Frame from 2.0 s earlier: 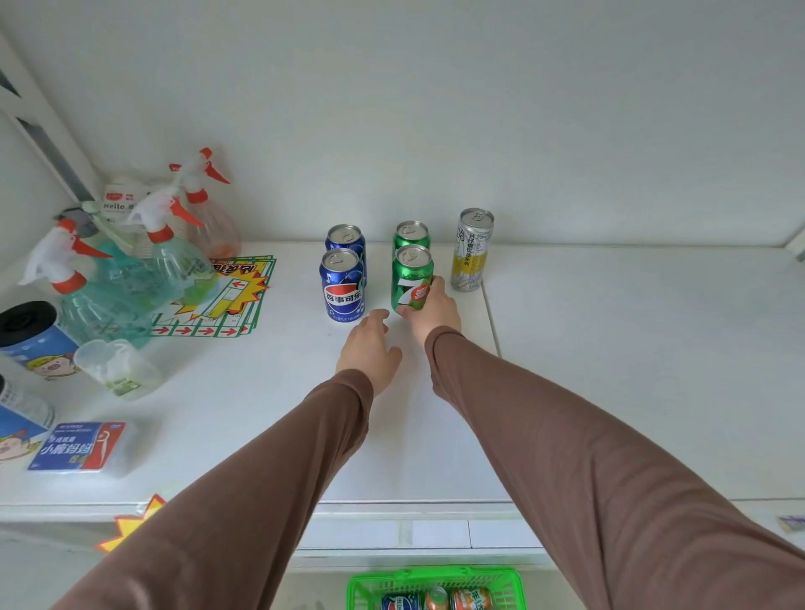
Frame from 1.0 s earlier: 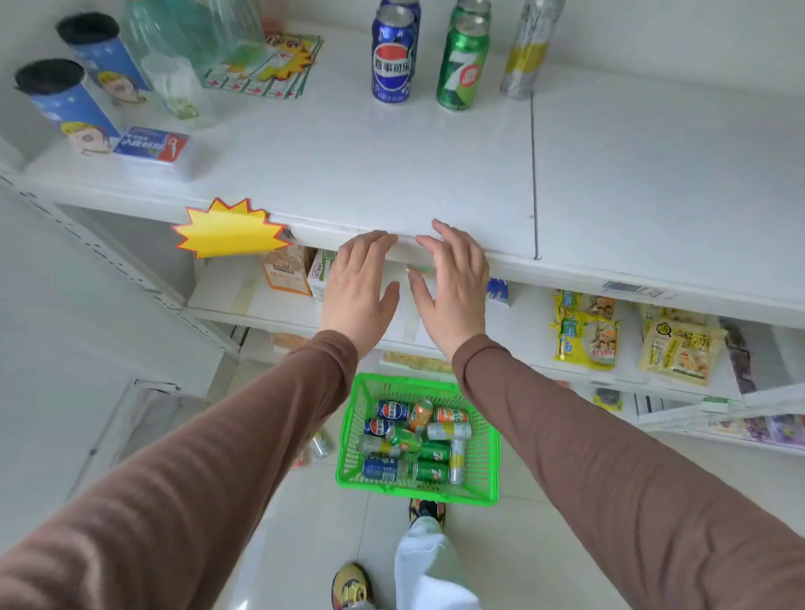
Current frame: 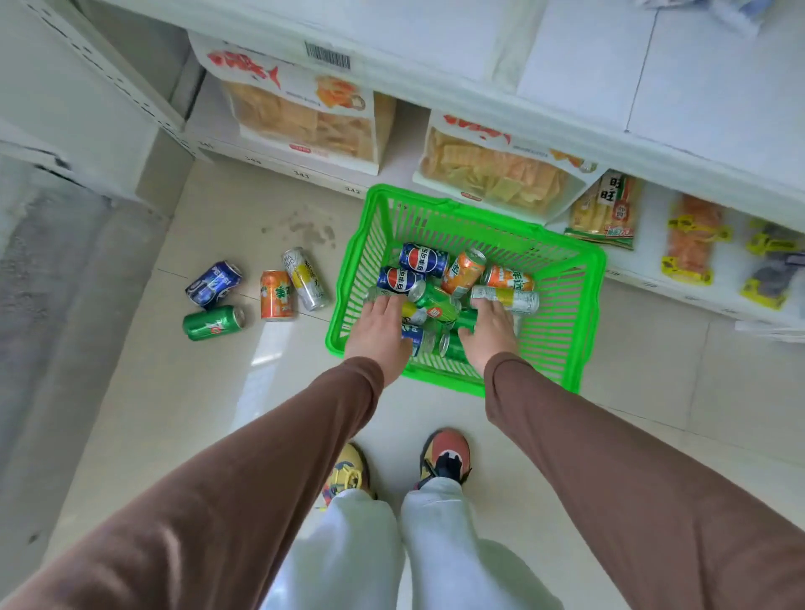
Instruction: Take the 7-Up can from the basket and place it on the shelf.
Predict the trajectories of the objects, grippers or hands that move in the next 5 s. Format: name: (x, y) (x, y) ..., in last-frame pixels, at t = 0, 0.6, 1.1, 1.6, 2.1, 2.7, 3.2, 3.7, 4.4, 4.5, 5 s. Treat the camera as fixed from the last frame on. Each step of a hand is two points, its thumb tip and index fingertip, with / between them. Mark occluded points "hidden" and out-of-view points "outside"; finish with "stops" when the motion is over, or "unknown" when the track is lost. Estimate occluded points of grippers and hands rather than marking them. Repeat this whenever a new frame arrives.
slim silver and yellow can: (506, 299) (506, 299) (506, 299) (500, 297) (522, 278) hidden hidden hidden hidden hidden hidden
left hand: (404, 336)/(400, 294) (474, 337)/(470, 306) (470, 333)/(469, 304) (470, 323)/(470, 296) (471, 318)/(468, 278) unknown
right hand: (463, 326)/(473, 301) (491, 328)/(518, 324) (497, 340)/(525, 317) (512, 306)/(505, 284) (502, 314)/(531, 278) unknown

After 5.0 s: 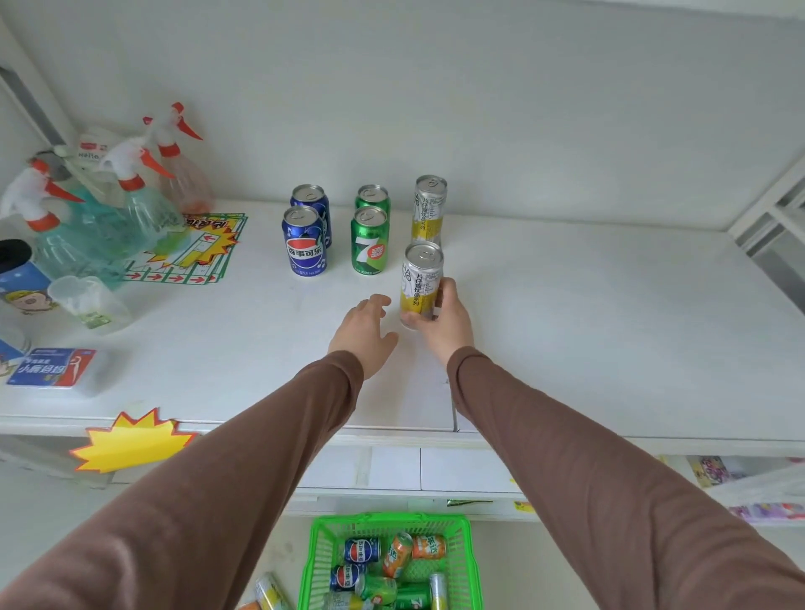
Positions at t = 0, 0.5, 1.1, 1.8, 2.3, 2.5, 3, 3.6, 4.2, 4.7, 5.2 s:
slim silver and yellow can: (420, 284) (427, 239) stops
green 7-Up can: (376, 587) (376, 587) (376, 587) (376, 587) (376, 587) (376, 587) (376, 587) (371, 582) (335, 562) (330, 416) (368, 318)
left hand: (393, 332)/(387, 299) (406, 302)/(401, 273) (404, 312)/(400, 282) (341, 465)/(338, 418) outside/(297, 587) outside outside/(344, 602) outside/(342, 588) (308, 606)/(297, 541) (283, 492)/(272, 423) (333, 380)/(323, 337)
right hand: (401, 315)/(427, 291) (415, 268)/(435, 255) (420, 273)/(450, 250) (369, 441)/(376, 406) (366, 589)/(366, 559) (370, 607)/(371, 579) outside/(381, 577) (364, 600)/(380, 570) (311, 595)/(341, 536) (304, 451)/(337, 400) (357, 345)/(374, 309)

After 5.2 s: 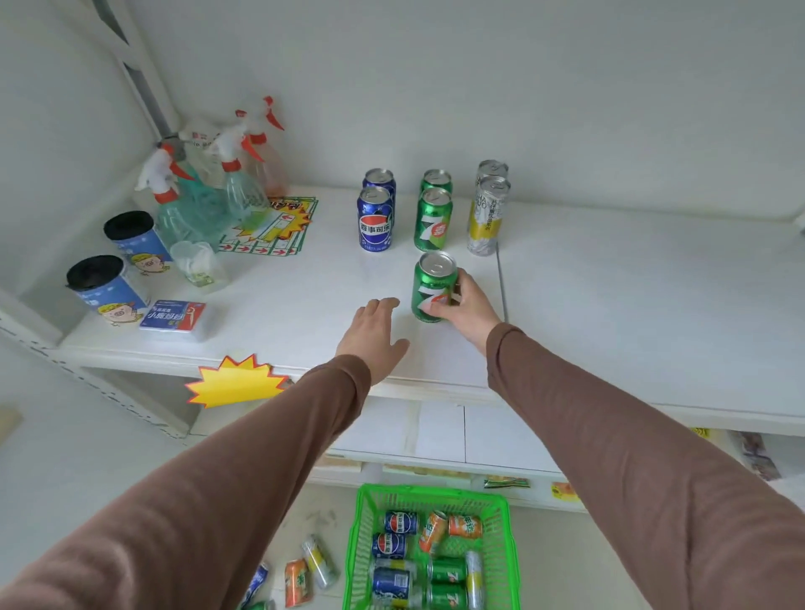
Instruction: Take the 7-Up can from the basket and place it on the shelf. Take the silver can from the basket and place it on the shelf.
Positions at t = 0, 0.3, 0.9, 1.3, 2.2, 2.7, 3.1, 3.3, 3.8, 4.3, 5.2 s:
green 7-Up can: (434, 287) (433, 273) (432, 245) stops
orange Mirinda can: (433, 531) (433, 531) (433, 531) (433, 531) (433, 531) (433, 531) (433, 531) (431, 531) (432, 532) (443, 533) (441, 346)
left hand: (404, 338)/(395, 301) (409, 322)/(400, 287) (408, 304)/(401, 272) (407, 307)/(401, 275) (385, 540)/(386, 494) (393, 593)/(386, 557) (414, 569)/(407, 541) (419, 560)/(411, 534) (414, 554)/(407, 529) (418, 554)/(407, 520) (411, 379)/(406, 340)
right hand: (424, 309)/(439, 279) (418, 302)/(453, 266) (420, 269)/(442, 249) (420, 269)/(453, 245) (445, 510)/(448, 483) (442, 562)/(443, 544) (431, 546)/(446, 539) (426, 536)/(442, 538) (419, 532)/(426, 533) (426, 543)/(447, 530) (419, 367)/(444, 333)

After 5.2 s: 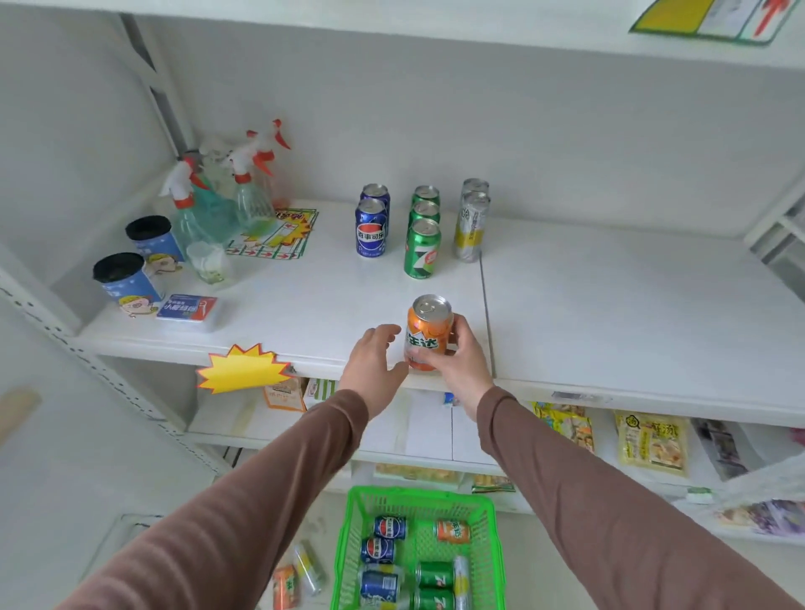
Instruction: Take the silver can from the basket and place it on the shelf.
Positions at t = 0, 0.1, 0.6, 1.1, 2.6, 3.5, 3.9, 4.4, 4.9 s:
orange Mirinda can: (428, 332) (425, 320) (493, 293) (518, 263) (514, 226) stops
left hand: (401, 362)/(398, 329) (398, 352)/(394, 320) (450, 321)/(449, 294) (497, 292)/(490, 267) (508, 277)/(500, 250) (404, 413)/(408, 373) (356, 534)/(358, 500) (378, 568)/(375, 543) (383, 555)/(379, 531)
right hand: (409, 351)/(431, 324) (408, 337)/(428, 313) (474, 306)/(496, 288) (507, 279)/(524, 257) (505, 245)/(526, 231) (432, 403)/(435, 378) (407, 511)/(410, 494) (407, 549)/(412, 531) (403, 536)/(393, 515)

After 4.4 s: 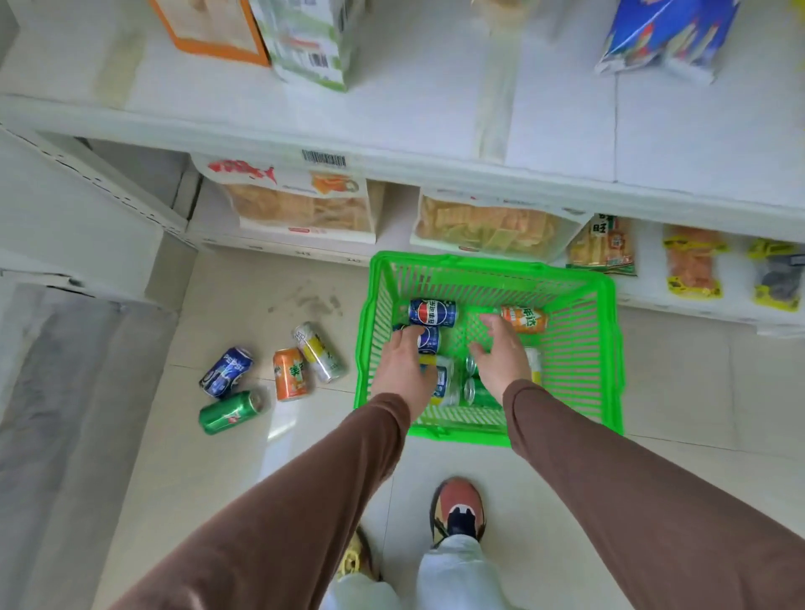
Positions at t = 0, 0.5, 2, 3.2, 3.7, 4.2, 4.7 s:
blue Pepsi can: (431, 312) (430, 310) (472, 300) hidden hidden hidden hidden
left hand: (428, 366)/(422, 330) (426, 345)/(421, 316) (447, 341)/(436, 307) unknown
right hand: (474, 341)/(481, 316) (453, 324)/(438, 298) (457, 327)/(481, 299) unknown

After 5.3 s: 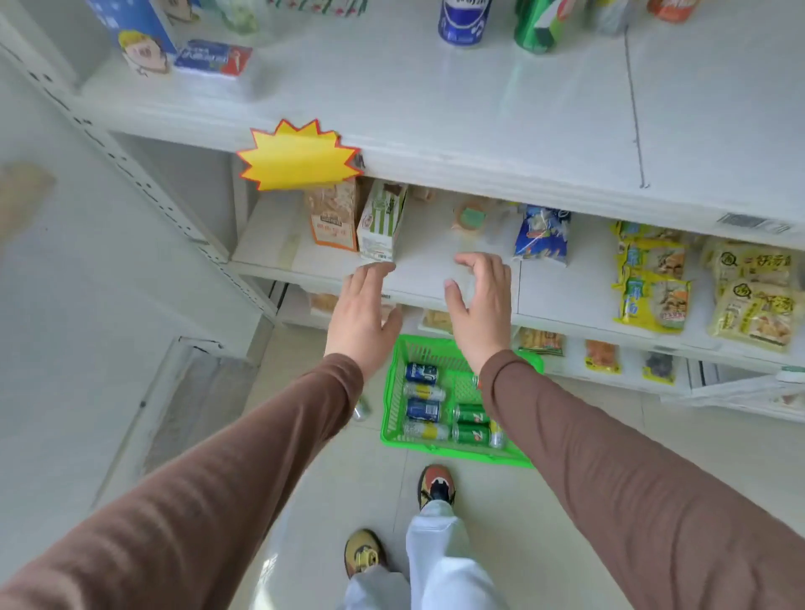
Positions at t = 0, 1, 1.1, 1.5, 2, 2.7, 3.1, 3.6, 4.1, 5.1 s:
slim silver and yellow can: (425, 391) (425, 391) (425, 391) (423, 388) (449, 370) (646, 129) (714, 11) outside outside outside
left hand: (393, 311)/(391, 268) (428, 407)/(419, 387) (426, 405)/(418, 384) (423, 405)/(415, 387) (433, 403)/(421, 378) (536, 213)/(535, 136) (597, 131)/(595, 67) (609, 84)/(599, 35) (614, 77)/(604, 34) (586, 94)/(581, 44)
right hand: (454, 283)/(458, 263) (435, 395)/(445, 382) (430, 397)/(441, 382) (427, 399)/(437, 386) (449, 384)/(466, 382) (575, 189)/(593, 167) (636, 83)/(658, 44) (621, 48)/(641, 17) (610, 46)/(651, 15) (619, 60)/(666, 29)

